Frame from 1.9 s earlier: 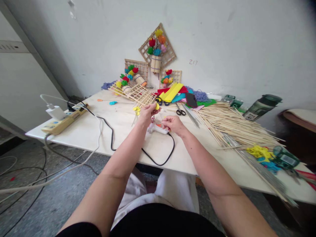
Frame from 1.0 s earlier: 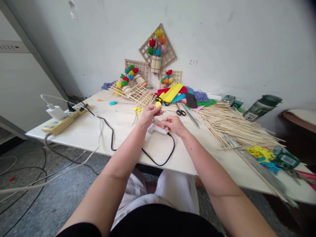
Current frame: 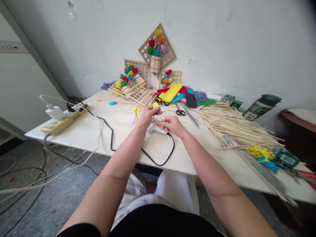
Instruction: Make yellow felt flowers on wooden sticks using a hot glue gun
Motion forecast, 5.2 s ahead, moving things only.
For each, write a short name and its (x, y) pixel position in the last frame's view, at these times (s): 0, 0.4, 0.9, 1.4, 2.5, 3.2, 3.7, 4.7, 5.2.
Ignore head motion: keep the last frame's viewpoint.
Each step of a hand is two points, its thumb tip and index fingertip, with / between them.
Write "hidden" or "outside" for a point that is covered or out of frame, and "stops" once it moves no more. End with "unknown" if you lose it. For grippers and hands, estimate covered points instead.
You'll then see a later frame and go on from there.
yellow felt flower on a stick: (156, 105) (155, 106) (155, 107) (157, 107) (157, 104) (155, 102) (155, 96) (143, 100) (141, 105)
left hand: (161, 106)/(159, 109) (158, 104)/(157, 108) (154, 103)/(155, 106) (157, 104)/(155, 109) (161, 107)/(159, 111) (159, 105)/(158, 109) (161, 106)/(160, 111) (146, 111)/(143, 112) unknown
right hand: (159, 124)/(162, 126) (158, 124)/(161, 126) (159, 124)/(161, 126) (160, 124)/(162, 125) (160, 123)/(162, 125) (159, 122)/(161, 124) (160, 120)/(162, 124) (174, 113)/(174, 116) (174, 120)/(172, 121)

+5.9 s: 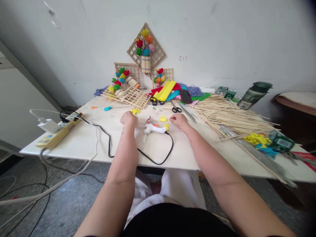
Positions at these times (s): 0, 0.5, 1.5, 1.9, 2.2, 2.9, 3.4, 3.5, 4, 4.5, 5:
left hand: (136, 118)/(134, 116) (133, 107)/(134, 110) (121, 103)/(114, 99) (136, 104)/(137, 108) (143, 107)/(143, 106) (156, 111)/(156, 109) (159, 113)/(161, 110) stops
right hand: (171, 119)/(169, 120) (173, 116)/(172, 116) (174, 113)/(172, 113) (177, 113)/(176, 110) (175, 115)/(174, 111) (180, 100)/(189, 98) (179, 99)/(189, 97) (178, 98)/(189, 96) (179, 97)/(188, 94) (178, 100)/(188, 97) (177, 99)/(188, 98)

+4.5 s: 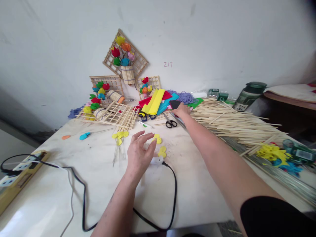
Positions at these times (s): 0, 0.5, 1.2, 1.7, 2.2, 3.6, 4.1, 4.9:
left hand: (154, 140)/(154, 136) (154, 140)/(154, 136) (149, 137)/(148, 132) (145, 133)/(144, 136) (147, 135)/(146, 137) unknown
right hand: (170, 111)/(181, 106) (169, 110)/(181, 106) (170, 110)/(181, 105) (156, 132)/(154, 130) (159, 135)/(157, 136) (143, 133)/(147, 129) (175, 114)/(173, 112) (180, 119)/(181, 113)

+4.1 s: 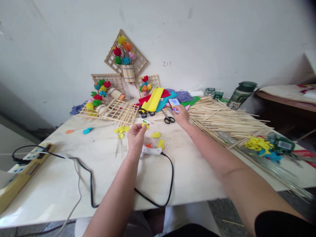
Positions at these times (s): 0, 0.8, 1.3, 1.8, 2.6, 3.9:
left hand: (147, 124)/(145, 126) (147, 123)/(144, 127) (148, 123)/(144, 127) (148, 124)/(145, 127) (154, 126)/(151, 129) (156, 127)/(154, 128)
right hand: (173, 111)/(171, 108) (177, 115)/(179, 110) (177, 115)/(179, 110) (177, 115)/(179, 109) (153, 120)/(152, 125) (151, 120)/(152, 123)

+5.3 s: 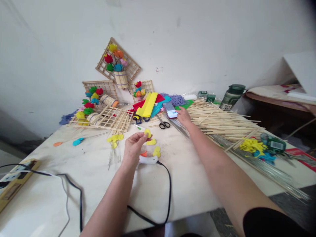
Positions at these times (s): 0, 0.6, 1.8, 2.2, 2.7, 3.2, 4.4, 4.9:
right hand: (178, 114)/(175, 112) (176, 116)/(174, 113) (177, 111)/(174, 108) (176, 108)/(173, 104) (174, 107)/(171, 104) stops

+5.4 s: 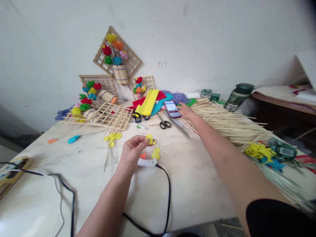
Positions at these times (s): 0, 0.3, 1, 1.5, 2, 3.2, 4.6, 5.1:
yellow felt petal: (149, 139) (149, 139) (149, 139) (149, 139) (149, 138) (141, 136) (147, 137) (147, 140)
left hand: (152, 139)/(149, 141) (152, 139)/(150, 141) (152, 139)/(149, 141) (152, 139)/(149, 140) (151, 138)/(149, 140) (144, 137)/(141, 138) (151, 138)/(147, 139) (149, 143)/(147, 144)

